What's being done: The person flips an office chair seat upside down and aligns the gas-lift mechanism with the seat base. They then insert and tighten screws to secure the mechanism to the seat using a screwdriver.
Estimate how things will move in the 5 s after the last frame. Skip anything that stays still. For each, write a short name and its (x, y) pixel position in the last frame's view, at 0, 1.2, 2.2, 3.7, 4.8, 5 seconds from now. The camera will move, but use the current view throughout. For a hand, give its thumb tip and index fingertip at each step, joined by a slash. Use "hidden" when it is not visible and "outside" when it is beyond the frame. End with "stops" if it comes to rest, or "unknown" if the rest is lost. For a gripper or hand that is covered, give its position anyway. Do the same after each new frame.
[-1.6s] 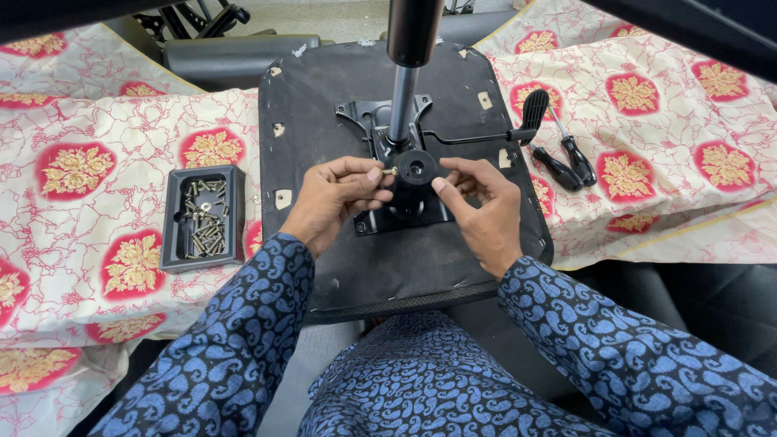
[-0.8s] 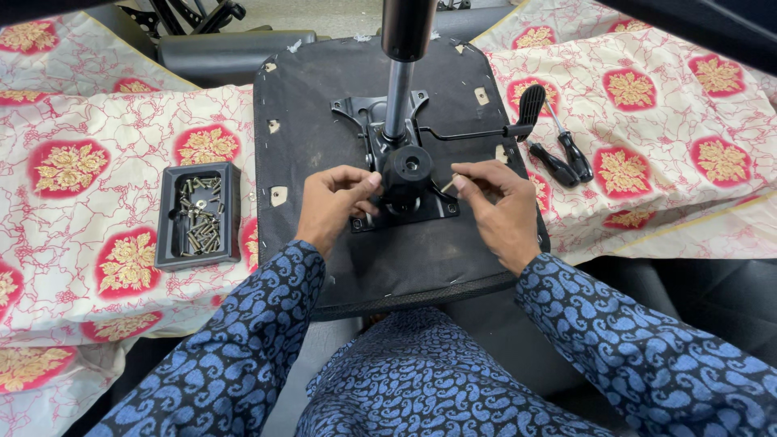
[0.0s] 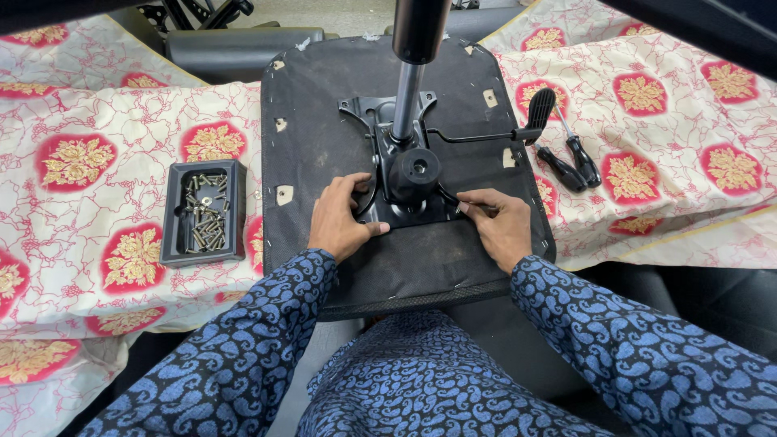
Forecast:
black-handled screwdriver: (574, 146) (574, 146) (574, 141) (575, 192) (522, 200) (523, 201)
left hand: (387, 231)/(367, 177) (388, 228)/(365, 178) (386, 228)/(364, 179) (378, 237)/(360, 181) (449, 245)/(452, 193) (457, 236)/(455, 185)
right hand: (462, 206)/(461, 195) (548, 171)/(559, 159) (584, 167)/(595, 161) (653, 178)/(627, 183) (517, 148)/(540, 141) (509, 166)/(544, 141)

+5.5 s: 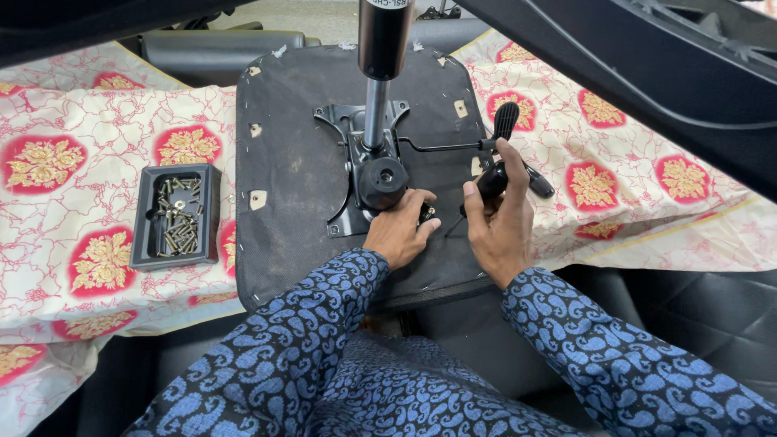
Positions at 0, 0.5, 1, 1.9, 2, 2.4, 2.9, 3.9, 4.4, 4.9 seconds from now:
black-handled screwdriver: (478, 197) (485, 177) (474, 176) (465, 172) (465, 171) (469, 167) (470, 167) (467, 178) (464, 170) (463, 170)
left hand: (437, 224)/(430, 198) (436, 218)/(429, 210) stops
right hand: (469, 189)/(505, 142) (485, 161)/(531, 130) (471, 159)/(515, 123) (465, 151)/(492, 110) (471, 150)/(495, 108) (475, 144)/(500, 104) (484, 147)/(500, 104) (471, 155)/(487, 125) (476, 147)/(486, 104) (476, 142)/(482, 104)

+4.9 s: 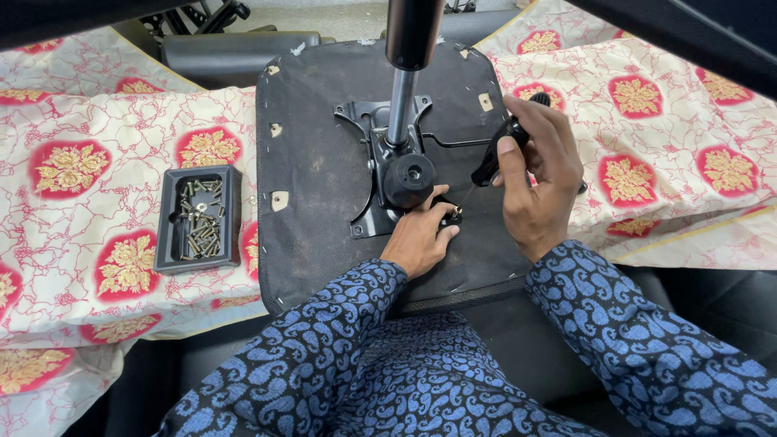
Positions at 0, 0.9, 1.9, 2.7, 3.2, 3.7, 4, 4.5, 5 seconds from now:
left hand: (455, 231)/(452, 212) (443, 249)/(451, 224) (440, 250)/(447, 230) (435, 249)/(449, 227) (440, 245)/(446, 215) (441, 243)/(445, 210) stops
right hand: (502, 139)/(507, 100) (495, 138)/(508, 106) (502, 138)/(509, 99) (507, 132)/(516, 87) (514, 134)/(514, 92) (499, 132)/(506, 107) (503, 138)/(506, 97) (508, 141)/(508, 101) (498, 135)/(499, 103)

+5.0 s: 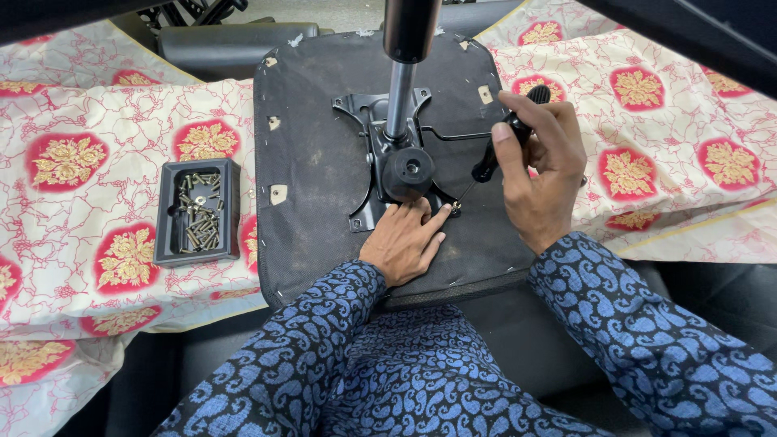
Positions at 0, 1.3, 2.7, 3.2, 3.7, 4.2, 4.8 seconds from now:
right hand: (501, 132)/(503, 99) (496, 127)/(499, 101) (512, 131)/(508, 92) (494, 125)/(497, 100) (502, 128)/(509, 100) (512, 132)/(517, 90) (511, 133)/(517, 84)

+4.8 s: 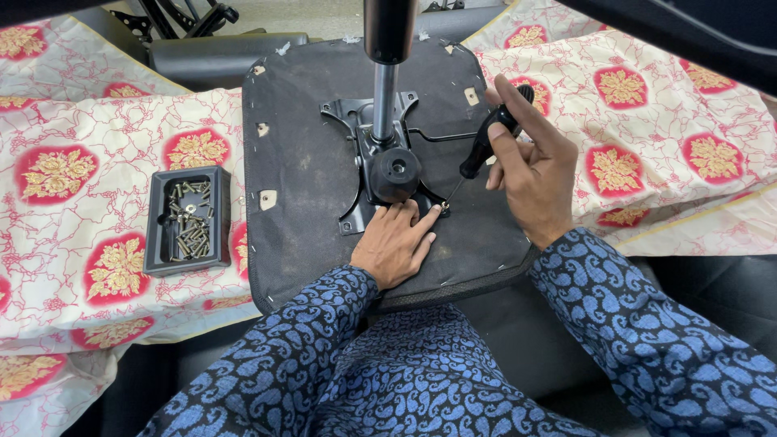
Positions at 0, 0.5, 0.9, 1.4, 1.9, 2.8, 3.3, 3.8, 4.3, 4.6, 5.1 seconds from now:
right hand: (494, 133)/(498, 85) (504, 127)/(501, 84) (482, 132)/(489, 101) (480, 129)/(486, 97) (494, 131)/(501, 86) (472, 136)/(487, 100) (494, 129)/(505, 93) (502, 137)/(516, 86) (495, 129)/(502, 94) (497, 132)/(506, 94) (513, 130)/(509, 91)

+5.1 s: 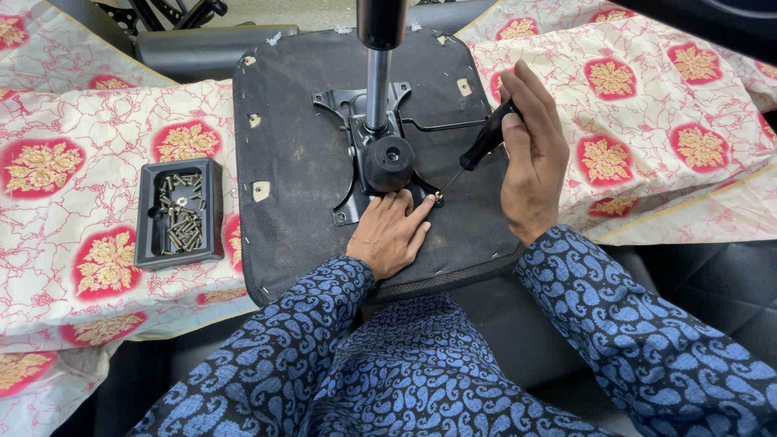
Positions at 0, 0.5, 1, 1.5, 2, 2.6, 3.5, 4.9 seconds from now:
right hand: (511, 117)/(507, 78) (493, 115)/(493, 91) (482, 122)/(494, 96) (503, 124)/(515, 78) (514, 129)/(515, 90) (494, 117)/(500, 89) (488, 118)/(497, 86) (482, 116)/(487, 89)

